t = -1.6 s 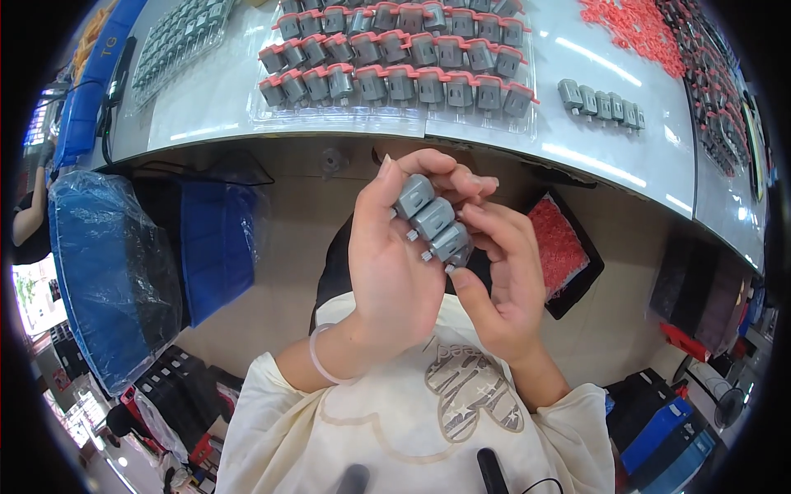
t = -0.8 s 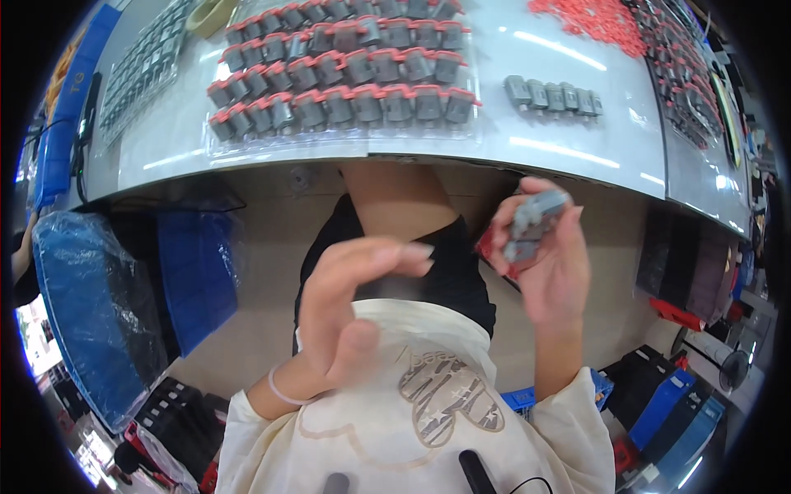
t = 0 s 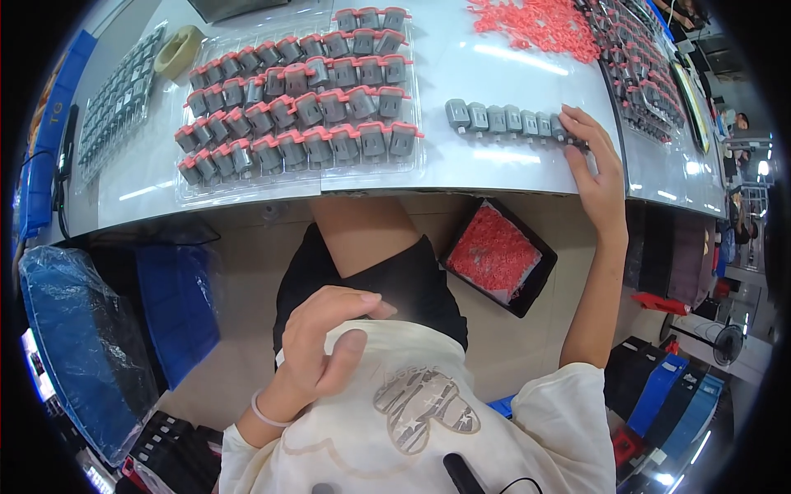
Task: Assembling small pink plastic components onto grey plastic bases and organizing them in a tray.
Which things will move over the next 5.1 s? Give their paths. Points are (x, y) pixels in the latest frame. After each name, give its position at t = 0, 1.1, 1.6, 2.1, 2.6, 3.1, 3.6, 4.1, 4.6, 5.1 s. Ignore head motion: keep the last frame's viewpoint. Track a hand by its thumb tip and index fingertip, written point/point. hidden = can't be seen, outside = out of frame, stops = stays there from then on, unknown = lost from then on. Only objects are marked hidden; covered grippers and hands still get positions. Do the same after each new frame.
left hand: (360, 333)/(365, 296) (398, 327)/(418, 318) (382, 325)/(395, 322) (377, 313)/(391, 308) (455, 200)/(477, 153) (467, 142)/(456, 104) (447, 138)/(456, 114) (464, 145)/(460, 106) (451, 139)/(464, 121) (457, 148)/(488, 119)
right hand: (573, 146)/(566, 122) (551, 152)/(552, 121) (546, 162)/(560, 113) (513, 141)/(520, 87) (501, 160)/(497, 105) (529, 35)/(533, 33) (531, 22)/(531, 4) (534, 27)/(531, 17) (559, 47)/(561, 46) (570, 53)/(571, 51)

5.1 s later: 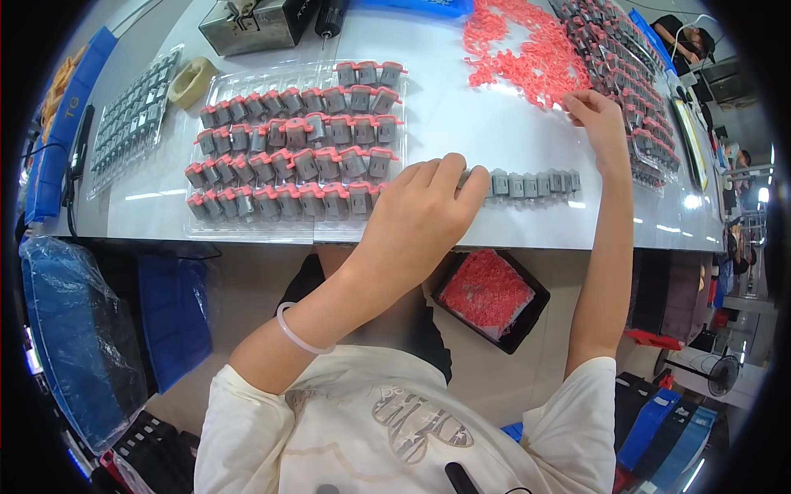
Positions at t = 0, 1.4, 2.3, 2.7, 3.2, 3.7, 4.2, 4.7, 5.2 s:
grey plastic base: hidden hidden hidden (368, 300) (354, 328) (346, 347) (349, 347) (365, 346) (365, 365)
pink plastic clip: hidden hidden (470, 227) (500, 240) (372, 321) (370, 339) (375, 343) (373, 348) (396, 359)
left hand: (442, 205)/(471, 179) (435, 201)/(463, 179) (442, 189)/(462, 167) (372, 293)/(392, 253) (360, 343)/(366, 299) (359, 353)/(353, 301) (369, 360)/(356, 299) (365, 355)/(372, 311) (363, 359)/(392, 339)
right hand: (566, 102)/(567, 99) (560, 88)/(557, 87) (483, 225)/(479, 224) (497, 244)/(491, 235) (380, 332)/(382, 317) (364, 368)/(380, 336) (370, 360)/(386, 331) (381, 349)/(386, 350) (397, 370)/(389, 368)

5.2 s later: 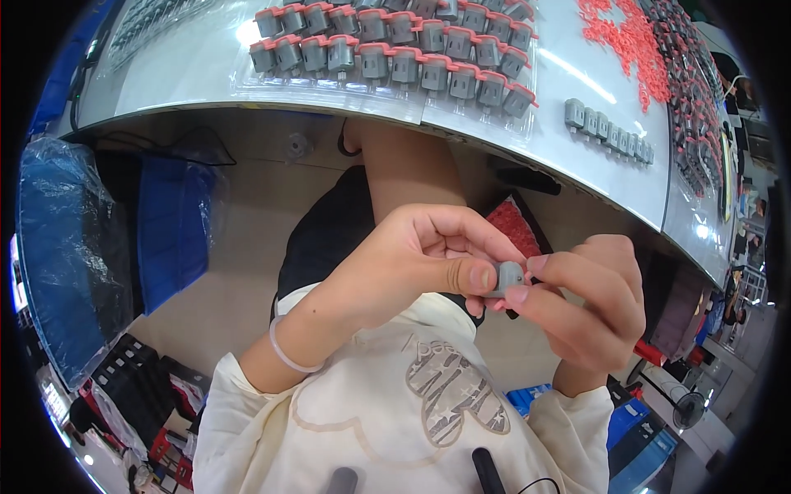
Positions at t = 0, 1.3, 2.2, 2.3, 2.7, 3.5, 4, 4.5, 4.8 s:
grey plastic base: (507, 278) (388, 210) (424, 205) (426, 205) (429, 223) (503, 262) (499, 291) (481, 243) (554, 112)
pink plastic clip: hidden hidden hidden hidden (662, 102) (525, 261) (515, 291) (501, 245) (565, 96)
left hand: (495, 272)/(510, 255) (378, 211)/(392, 184) (421, 210)/(426, 182) (424, 211)/(428, 186) (426, 229)/(431, 200) (499, 267)/(504, 234) (509, 297)/(495, 266) (481, 265)/(478, 199) (462, 257)/(466, 177)
right hand: (518, 294)/(524, 287) (674, 139)/(668, 125) (655, 100)/(652, 102) (653, 106)/(652, 109) (663, 102)/(657, 100) (507, 299)/(526, 253) (494, 317)/(514, 288) (479, 293)/(505, 231) (554, 128)/(555, 92)

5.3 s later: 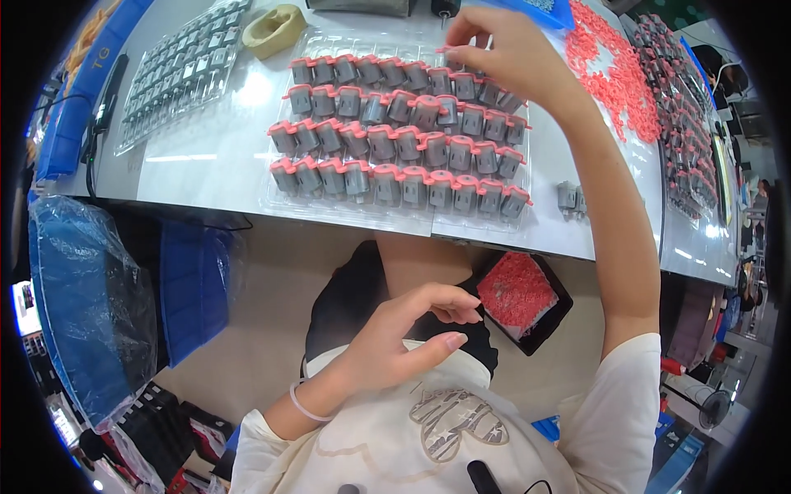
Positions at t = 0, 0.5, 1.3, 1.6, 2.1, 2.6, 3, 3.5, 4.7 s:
grey plastic base: (566, 196) (566, 196) (576, 191) (580, 189) (500, 311) (474, 349) (471, 359) (467, 359) (434, 59)
pink plastic clip: hidden hidden hidden (632, 178) (603, 249) (488, 347) (490, 366) (485, 364) (431, 45)
left hand: (457, 344)/(473, 302) (576, 280)/(602, 252) (566, 213)/(580, 195) (570, 203)/(585, 178) (508, 323)/(505, 273) (480, 363)/(471, 321) (470, 372)/(470, 328) (485, 370)/(452, 320) (410, 315)/(410, 283)
right hand: (458, 56)/(465, 47) (629, 102)/(628, 87) (638, 147)/(638, 133) (639, 184)/(639, 153) (605, 247)/(610, 222) (501, 352)/(505, 344) (485, 379)/(489, 355) (482, 373)/(483, 359) (433, 49)/(447, 44)

